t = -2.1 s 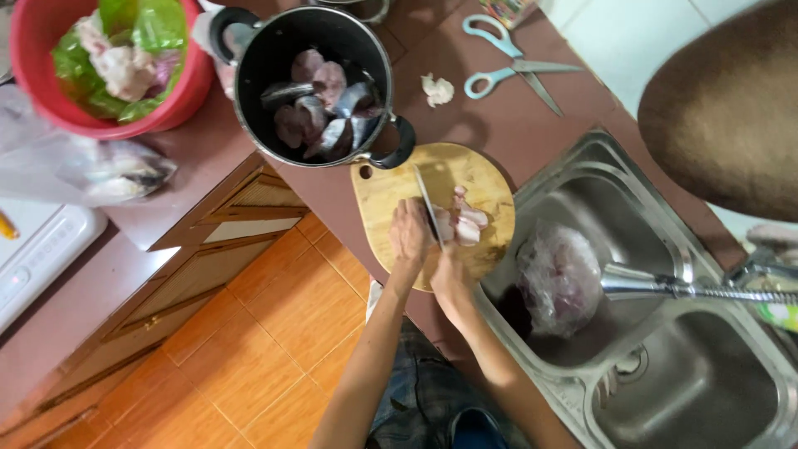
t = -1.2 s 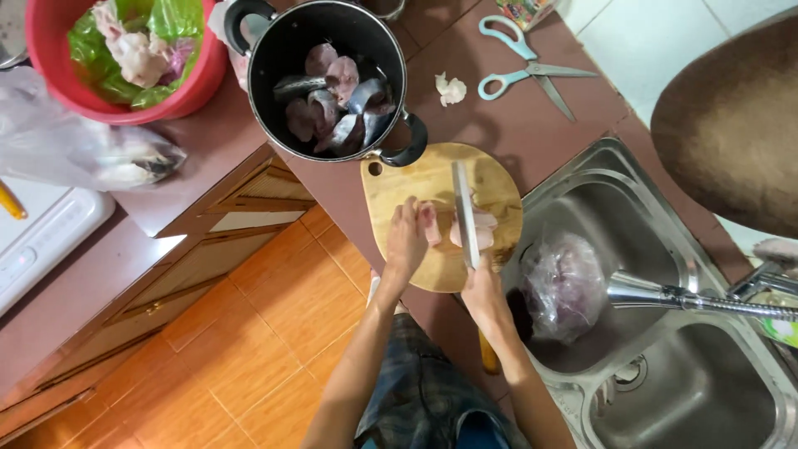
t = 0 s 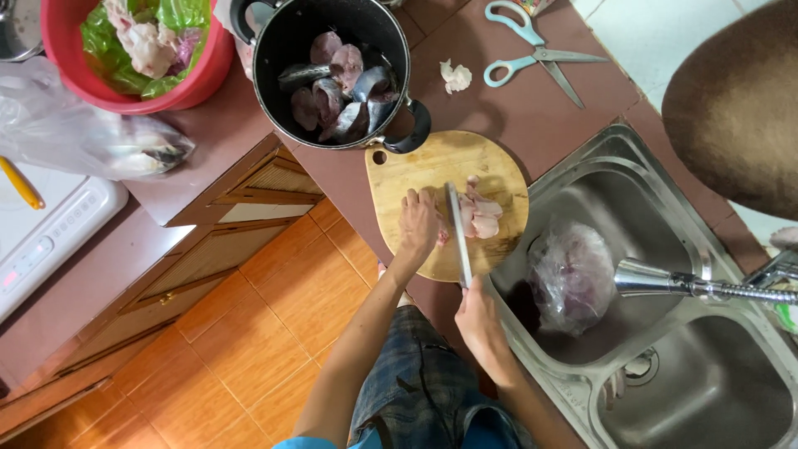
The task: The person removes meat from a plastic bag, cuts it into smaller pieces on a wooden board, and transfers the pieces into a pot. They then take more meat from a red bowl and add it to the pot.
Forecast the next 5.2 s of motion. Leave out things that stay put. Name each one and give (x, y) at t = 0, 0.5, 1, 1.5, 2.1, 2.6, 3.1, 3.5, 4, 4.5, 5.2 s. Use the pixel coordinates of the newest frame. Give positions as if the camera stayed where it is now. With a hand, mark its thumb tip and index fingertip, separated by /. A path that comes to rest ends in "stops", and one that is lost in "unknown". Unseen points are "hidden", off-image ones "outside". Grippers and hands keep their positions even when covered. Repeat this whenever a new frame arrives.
cleaver with wooden handle: (460, 247) (443, 247) (445, 253) (439, 235) (474, 225) (435, 248) (425, 229) (418, 204) (480, 204) (460, 234) (441, 230)
chunk of raw meat: (438, 232) (436, 223) (438, 230) (430, 222) (434, 214) (428, 224) (424, 222) (423, 213) (430, 212) stops
left hand: (434, 211)/(427, 196) (434, 212)/(423, 202) (425, 210)/(421, 205) (425, 212)/(422, 208) (433, 199)/(427, 202) (424, 207)/(414, 195) (419, 210)/(412, 201) (417, 210)/(413, 200) (432, 201)/(425, 196) (425, 210)/(425, 197) (425, 207)/(427, 208)
right hand: (465, 291)/(472, 283) (454, 287)/(455, 275) (456, 300)/(462, 277) (451, 274)/(454, 256) (479, 272)/(486, 266) (447, 300)/(454, 280) (439, 276)/(439, 270) (432, 249)/(431, 247) (475, 245)/(470, 215) (468, 272)/(476, 271) (455, 282)/(458, 270)

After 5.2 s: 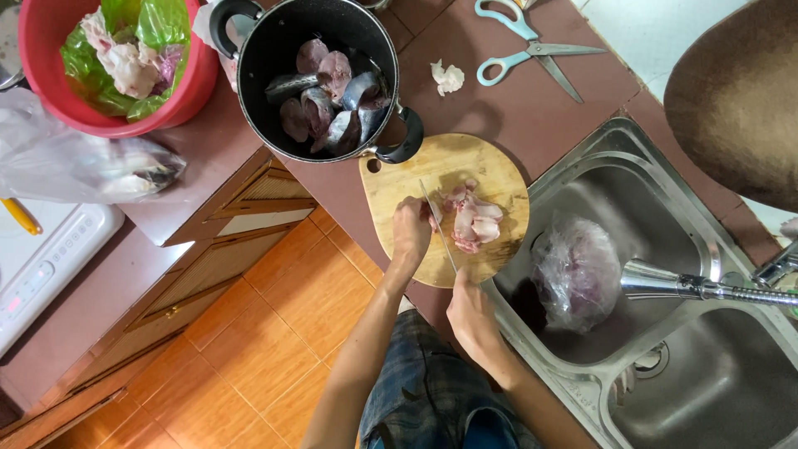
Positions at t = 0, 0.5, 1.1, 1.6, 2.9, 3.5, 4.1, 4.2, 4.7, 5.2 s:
cleaver with wooden handle: (444, 238) (431, 213) (442, 219) (459, 245) (460, 247) (478, 248) (470, 244) (466, 243) (460, 238) (450, 237)
chunk of raw meat: (430, 215) (431, 214) (439, 218) (447, 224) (453, 226) (454, 228) (448, 228) stops
left hand: (427, 214)/(429, 215) (424, 214)/(424, 216) (439, 215)/(432, 218) (443, 233)/(448, 216) (450, 226)/(450, 218) (432, 233)/(443, 211) (445, 231)/(440, 215) (442, 234)/(444, 211) (442, 236)/(444, 220) (439, 236)/(443, 229)
right hand: (460, 291)/(463, 278) (450, 257)/(449, 246) (460, 269)/(461, 249) (472, 300)/(477, 285) (471, 299)/(474, 272) (483, 291)/(492, 291) (477, 288)/(485, 285) (476, 288)/(484, 286) (473, 287)/(476, 278) (461, 288)/(465, 270)

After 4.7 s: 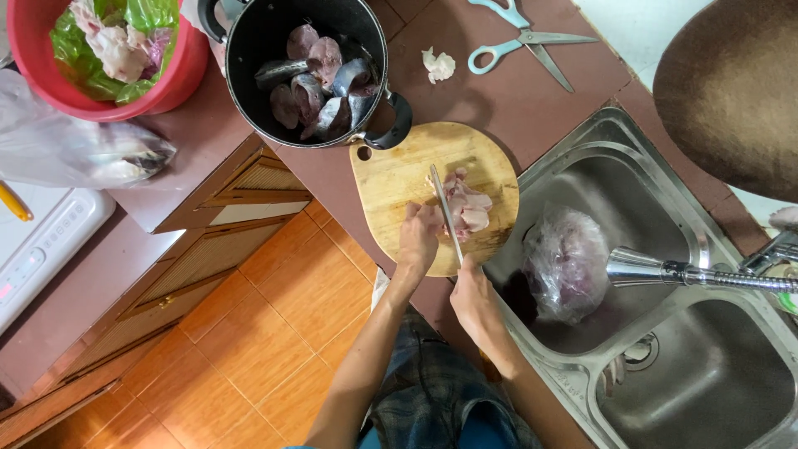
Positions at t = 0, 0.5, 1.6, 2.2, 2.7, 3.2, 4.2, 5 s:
cleaver with wooden handle: (450, 227) (441, 226) (440, 230) (447, 215) (435, 231) (431, 203) (437, 239) (441, 231)
left hand: (433, 226)/(435, 210) (430, 226)/(434, 219) (428, 217)/(433, 212) (425, 222)/(423, 227) (423, 221)/(427, 227) (424, 219)/(428, 222) stops
right hand: (463, 276)/(466, 267) (452, 277)/(455, 259) (448, 273)/(449, 234) (458, 264)/(466, 246) (449, 284)/(451, 270) (438, 242)/(436, 232) (437, 267)/(445, 245) (455, 274)/(455, 246)

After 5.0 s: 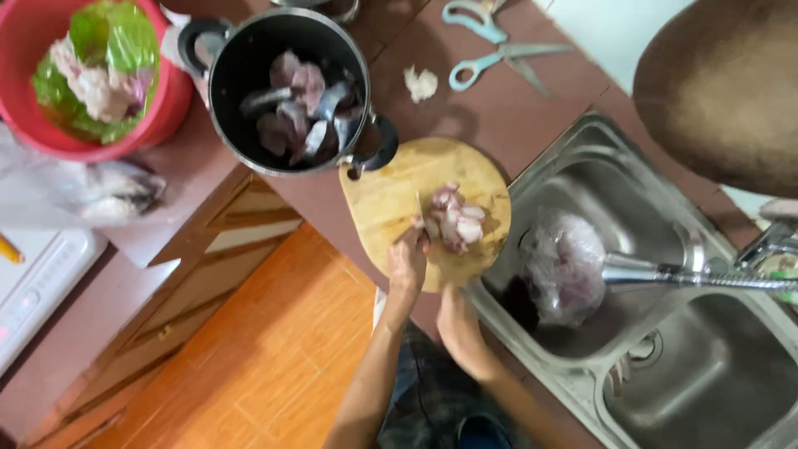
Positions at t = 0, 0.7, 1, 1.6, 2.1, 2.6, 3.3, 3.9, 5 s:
cleaver with wooden handle: (430, 244) (430, 217) (436, 239) (430, 231) (430, 227) (432, 229) (422, 225) (430, 249) (412, 231)
chunk of raw meat: (423, 234) (422, 240) (417, 236) (424, 233) (426, 233) (422, 235) (418, 235) (418, 235) (407, 243)
left hand: (418, 236)/(423, 240) (418, 238)/(424, 237) (416, 228)/(421, 242) (425, 238)/(427, 240) (424, 234)/(426, 231) (418, 237)/(421, 229) (417, 234)/(418, 224) (417, 236)/(417, 222) (413, 248)/(411, 242)
right hand: (448, 285)/(445, 258) (448, 259)/(446, 246) (451, 286)/(455, 262) (445, 284)/(447, 263) (439, 272)/(445, 252) (436, 279)/(436, 255) (432, 267)/(435, 256) (439, 294)/(446, 256) (430, 282)/(425, 264)

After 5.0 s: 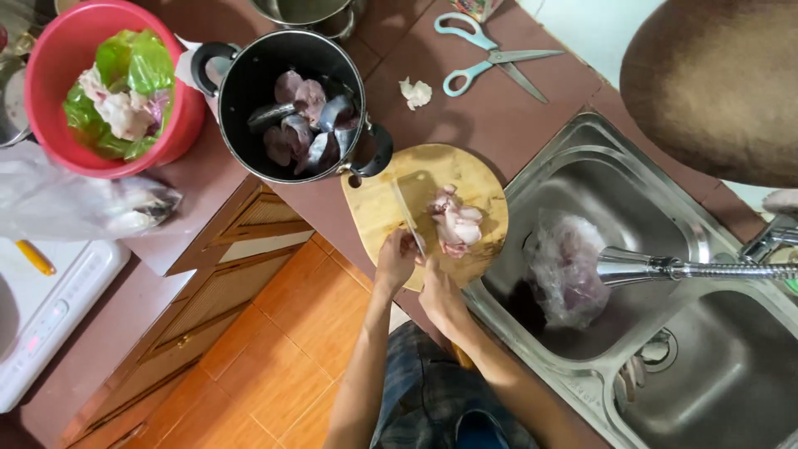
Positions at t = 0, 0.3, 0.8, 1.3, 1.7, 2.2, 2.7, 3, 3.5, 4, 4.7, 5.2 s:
cleaver with wooden handle: (414, 231) (414, 235) (419, 243) (430, 249) (435, 232) (454, 245) (432, 241) (428, 231) (437, 254) (434, 251) (517, 244) (492, 270)
chunk of raw meat: (410, 243) (415, 244) (421, 242) (428, 235) (423, 240) (427, 235) (428, 232) (425, 235) (428, 236) (429, 234) hidden hidden
pile of cut meat pieces: (458, 222) (458, 222) (458, 222) (458, 222) (458, 222) (458, 222) (458, 222) (458, 222) (458, 222) (458, 222) (467, 226) (480, 224)
left hand: (415, 248)/(414, 242) (419, 241)/(412, 242) (418, 245)/(420, 233) (425, 239)/(424, 226) (421, 236)/(420, 235) (424, 234)/(422, 228) (427, 236)/(427, 225) (426, 237)/(428, 228) (426, 231)/(426, 225) (428, 238)/(425, 229) (443, 226)/(436, 194) (483, 251)/(470, 202)
right hand: (432, 281)/(427, 263) (435, 289)/(434, 269) (439, 289)/(440, 283) (452, 296)/(455, 278) (451, 278)/(453, 247) (465, 290)/(471, 282) (452, 286)/(452, 270) (446, 276)/(440, 247) (452, 307)/(454, 274) (452, 276)/(446, 244) (517, 287)/(516, 276) (495, 310)/(490, 295)

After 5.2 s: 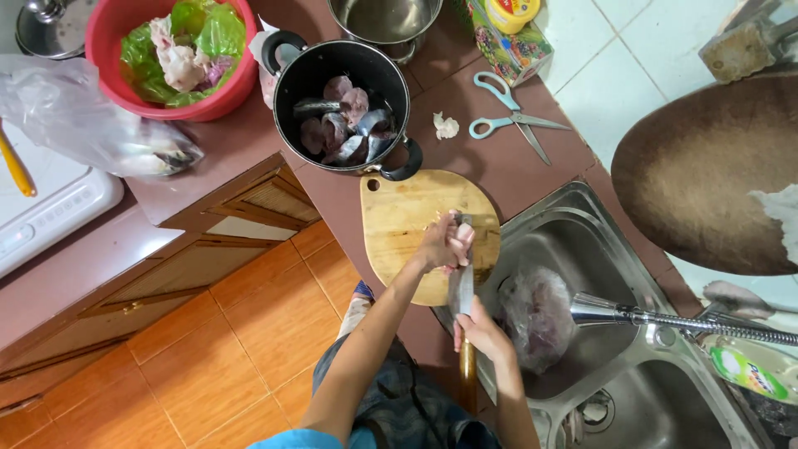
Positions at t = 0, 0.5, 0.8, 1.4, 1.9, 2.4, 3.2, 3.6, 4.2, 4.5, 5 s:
cleaver with wooden handle: (463, 281) (386, 179) (408, 141) (471, 249) (471, 261) (457, 271) (427, 219) (400, 192) (485, 218) (488, 275) (484, 288)
pile of cut meat pieces: (459, 239) (376, 130) (335, 105) (332, 108) (332, 108) (332, 108) (332, 108) (336, 99) stops
left hand: (460, 260)/(458, 215) (369, 159)/(359, 102) (325, 91)/(331, 76) (392, 222)/(399, 222) (410, 218)/(414, 209) (429, 217)/(432, 216) (376, 146)/(377, 144) (362, 121)/(354, 104) (332, 87)/(337, 65) (369, 127)/(382, 124) (425, 227)/(429, 217)
right hand: (458, 317)/(455, 304) (390, 221)/(385, 199) (411, 190)/(408, 171) (470, 286)/(464, 272) (481, 299)/(474, 286) (465, 311)/(462, 290) (437, 272)/(429, 256) (411, 239)/(404, 229) (479, 266)/(475, 253) (487, 319)/(485, 297) (477, 328)/(476, 312)

